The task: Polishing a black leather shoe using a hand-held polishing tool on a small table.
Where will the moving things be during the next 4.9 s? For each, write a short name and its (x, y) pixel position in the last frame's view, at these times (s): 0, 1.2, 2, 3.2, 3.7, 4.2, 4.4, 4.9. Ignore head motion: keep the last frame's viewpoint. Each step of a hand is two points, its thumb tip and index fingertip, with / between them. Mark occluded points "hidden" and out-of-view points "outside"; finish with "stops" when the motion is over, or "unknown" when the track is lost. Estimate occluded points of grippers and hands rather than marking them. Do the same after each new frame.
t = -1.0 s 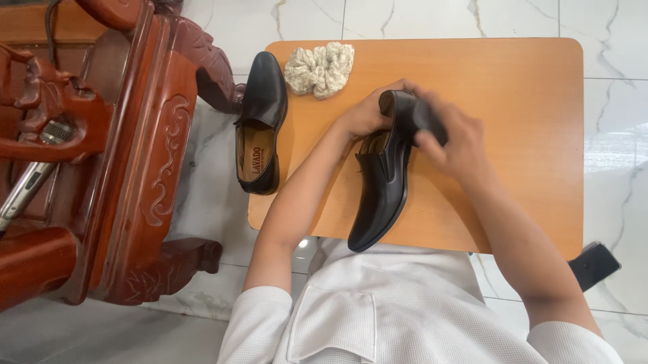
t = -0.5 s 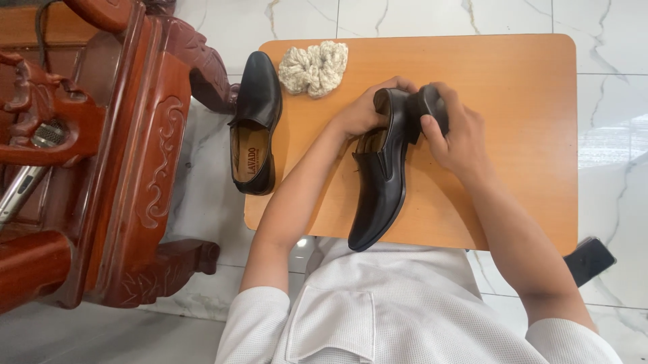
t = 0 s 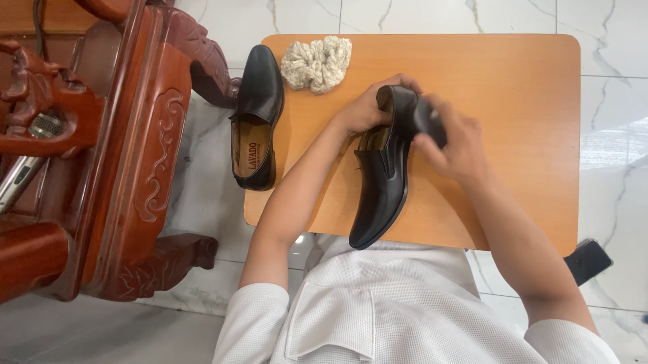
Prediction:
black polishing sponge: (427, 119) (435, 107) (432, 116) (440, 102) (438, 104) (437, 111) (427, 113) (435, 122)
left hand: (412, 126)/(419, 94) (409, 121)/(416, 96) (409, 120)/(417, 96) (407, 120)/(417, 92) (410, 122)/(414, 96) (407, 115)/(402, 106) (415, 127)/(403, 127) (420, 127)/(399, 131)
right hand: (414, 140)/(423, 99) (428, 113)/(442, 96) (423, 128)/(439, 101) (435, 111)/(443, 86) (439, 111)/(439, 82) (433, 118)/(445, 95) (433, 107)/(435, 101) (442, 114)/(430, 108)

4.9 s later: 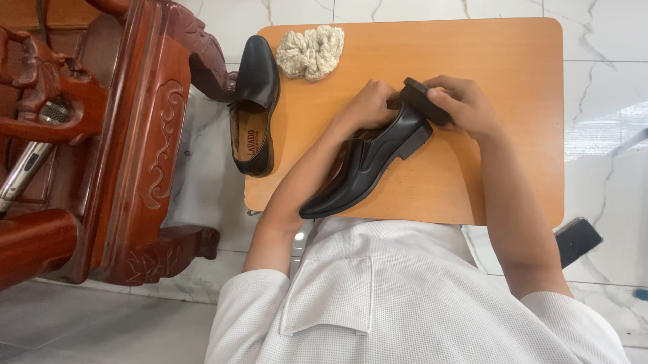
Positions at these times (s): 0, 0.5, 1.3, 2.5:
black leather shoe: (371, 158) (369, 157) (369, 163) (420, 75)
black polishing sponge: (424, 102) (426, 106) (427, 111) (466, 67)
right hand: (430, 94)/(420, 88) (430, 100)/(421, 96) (432, 107)/(419, 98) (495, 65)/(462, 72)

